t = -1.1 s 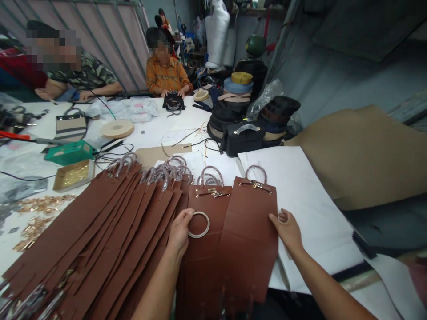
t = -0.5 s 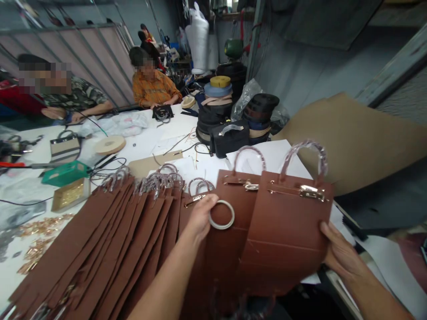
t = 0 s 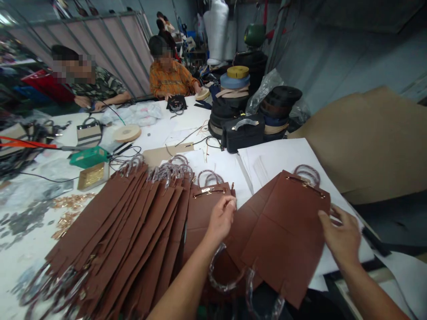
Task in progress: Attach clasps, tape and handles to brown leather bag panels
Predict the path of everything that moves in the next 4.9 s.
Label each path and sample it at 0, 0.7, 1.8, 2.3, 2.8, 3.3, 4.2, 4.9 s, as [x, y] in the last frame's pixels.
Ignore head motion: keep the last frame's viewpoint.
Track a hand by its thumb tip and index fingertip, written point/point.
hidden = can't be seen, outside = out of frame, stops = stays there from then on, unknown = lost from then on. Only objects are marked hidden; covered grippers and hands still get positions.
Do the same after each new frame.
thin white tape roll: [232, 204] [212, 224] [207, 221] [200, 228] [202, 230] [199, 228] [213, 217] [204, 216]
brown leather bag panel: [250, 222] [243, 212] stops
brown leather bag panel: [202, 222] [202, 222] [202, 222] [202, 222] [202, 222] [202, 222] [229, 211] [225, 214]
left hand: [236, 200]/[236, 202] [214, 229]/[211, 211] [203, 209]/[204, 212] [193, 220]/[196, 223] [193, 223]/[197, 224] [192, 221]/[196, 222] [211, 212]/[213, 211] [212, 219]/[212, 204]
right hand: [313, 210]/[322, 205] [215, 223]/[218, 227] [203, 207]/[206, 211] [203, 192]/[206, 195] [206, 191]/[210, 188] [210, 190]/[213, 193] [232, 188]/[237, 184] [214, 213]/[216, 217]

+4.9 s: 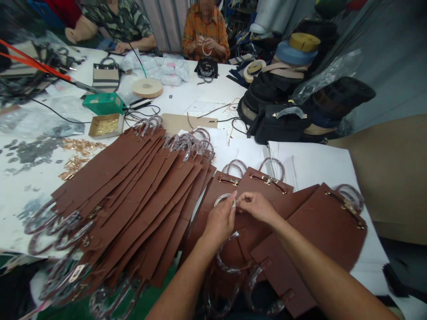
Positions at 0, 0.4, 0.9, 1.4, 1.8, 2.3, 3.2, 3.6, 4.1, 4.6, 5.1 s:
thin white tape roll: [225, 203] [229, 203] [221, 211] [220, 211] [217, 203] [217, 202] [237, 194] [245, 193] [234, 198] [226, 210] [225, 221]
brown leather bag panel: [254, 213] [254, 213] [254, 213] [254, 213] [254, 213] [250, 200] [276, 202] [274, 205] [264, 205] [271, 204] [271, 204]
brown leather bag panel: [204, 220] [204, 220] [204, 220] [204, 220] [204, 220] [204, 220] [234, 212] [243, 203] [246, 185] stops
left hand: [234, 209]/[237, 193] [232, 201]/[232, 204] [219, 198]/[219, 204] [214, 199]/[216, 202] [214, 190]/[215, 193] [218, 189]/[215, 192] [237, 180]/[232, 184] [255, 183]/[250, 186] [235, 199]/[237, 197] [229, 214]/[230, 202] [225, 208]/[223, 214]
right hand: [238, 203]/[239, 208] [238, 198]/[236, 202] [241, 180]/[240, 183] [236, 180]/[237, 183] [235, 181]/[235, 184] [264, 176]/[269, 175] [292, 182]/[290, 175] [294, 186]/[294, 179] [268, 187]/[265, 184] [229, 208]/[233, 213] [228, 207]/[229, 213]

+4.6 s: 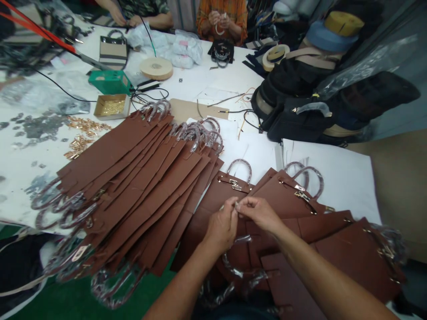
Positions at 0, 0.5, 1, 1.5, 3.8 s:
thin white tape roll: [234, 208] [231, 219] [217, 224] [216, 227] [242, 236]
brown leather bag panel: [206, 220] [206, 220] [206, 220] [206, 220] [245, 245]
left hand: [236, 213]/[238, 200] [232, 206]/[229, 211] [211, 211]/[213, 214] [211, 213]/[214, 216] [249, 220]/[243, 225]
right hand: [237, 206]/[240, 211] [236, 205]/[237, 211] [234, 184]/[236, 188] [236, 184]/[235, 187] [305, 236]/[302, 232]

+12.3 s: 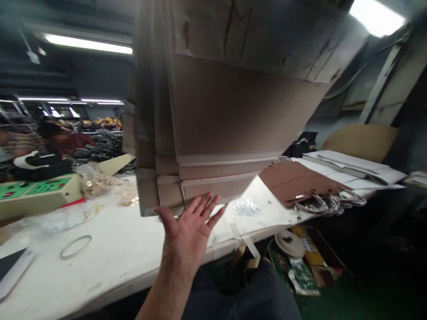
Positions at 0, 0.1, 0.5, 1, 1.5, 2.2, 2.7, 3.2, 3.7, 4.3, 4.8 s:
stack of brown leather bag panels: [230, 107] [204, 117] [93, 247] [159, 284] [172, 270] [196, 202] [216, 258] [209, 242] [210, 236] [214, 227] [218, 229]
gray utility knife: hidden [209, 223] [214, 213] [217, 208] [218, 205] [230, 189] [230, 189] [230, 189] [230, 189] [228, 187] [225, 197]
left hand: [159, 207]/[200, 193] [142, 212]/[188, 197] unknown

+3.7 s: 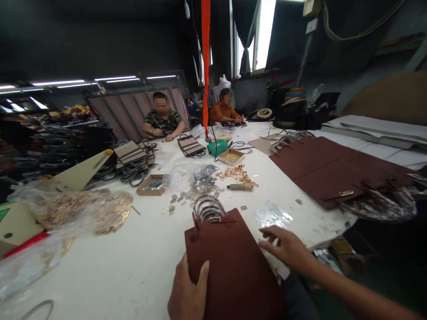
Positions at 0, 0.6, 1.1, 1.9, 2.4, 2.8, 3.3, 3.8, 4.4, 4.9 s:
stack of brown leather bag panels: [230, 271] [234, 256] [241, 262] [245, 276] [240, 284] stops
gray utility knife: [240, 188] [240, 187] [239, 203] stops
gold clasp plate: hidden hidden hidden hidden [176, 273] [179, 287] [181, 292] [183, 298] [177, 289] [187, 265]
small gold metal fitting: hidden hidden [251, 189] [241, 213] [213, 249] [208, 252] [205, 255] [202, 254] stops
left hand: [202, 263]/[188, 254] [209, 247]/[197, 234] [209, 244]/[201, 240] [207, 248]/[202, 248] [194, 257]/[192, 250] [191, 262]/[199, 258] [192, 264]/[200, 262] [193, 266]/[198, 256] [188, 258]/[191, 254] [196, 253]/[171, 244]
right hand: [262, 240]/[260, 231] [252, 190]/[254, 189] [255, 190]/[254, 189] [241, 217]/[243, 217] [213, 256]/[219, 254] [208, 259]/[213, 261] [204, 261]/[209, 263] [203, 258]/[208, 262] [251, 197]/[251, 196] [260, 192]/[259, 192]

